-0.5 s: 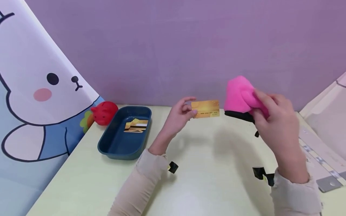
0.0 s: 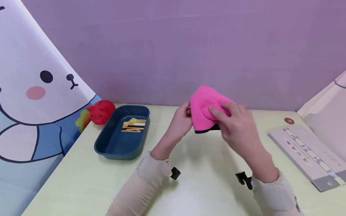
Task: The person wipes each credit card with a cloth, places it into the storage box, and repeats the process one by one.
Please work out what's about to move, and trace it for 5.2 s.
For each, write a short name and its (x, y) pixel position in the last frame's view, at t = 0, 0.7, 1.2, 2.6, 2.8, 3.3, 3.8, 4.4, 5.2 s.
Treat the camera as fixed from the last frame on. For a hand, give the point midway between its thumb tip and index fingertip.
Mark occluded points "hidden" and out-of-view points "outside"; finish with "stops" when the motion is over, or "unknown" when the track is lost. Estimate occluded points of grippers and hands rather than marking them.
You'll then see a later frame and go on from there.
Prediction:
pink cloth with black trim: (208, 109) (208, 108) (233, 101) (216, 106) (227, 105) (231, 105) (239, 102) (240, 99) (205, 110)
left hand: (197, 110) (194, 106) (191, 101) (197, 106) (195, 104) (189, 100) (190, 104) (189, 104) (196, 107)
right hand: (214, 113) (213, 115) (242, 104) (224, 110) (234, 109) (244, 107) (251, 103) (254, 101) (210, 117)

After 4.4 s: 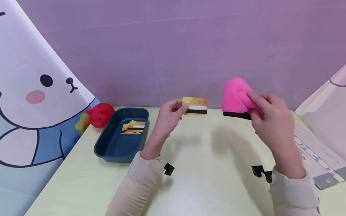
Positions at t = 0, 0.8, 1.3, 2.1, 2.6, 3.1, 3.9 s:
gold credit card: (195, 106) (197, 110) (198, 113) hidden hidden (194, 110) hidden
pink cloth with black trim: (238, 98) (203, 110) (216, 108) (207, 107) (203, 112) (209, 108) hidden
left hand: (188, 105) (195, 108) (194, 109) (191, 107) (192, 109) (194, 108) unknown
right hand: (251, 100) (208, 117) (223, 111) (219, 109) (209, 116) (217, 113) unknown

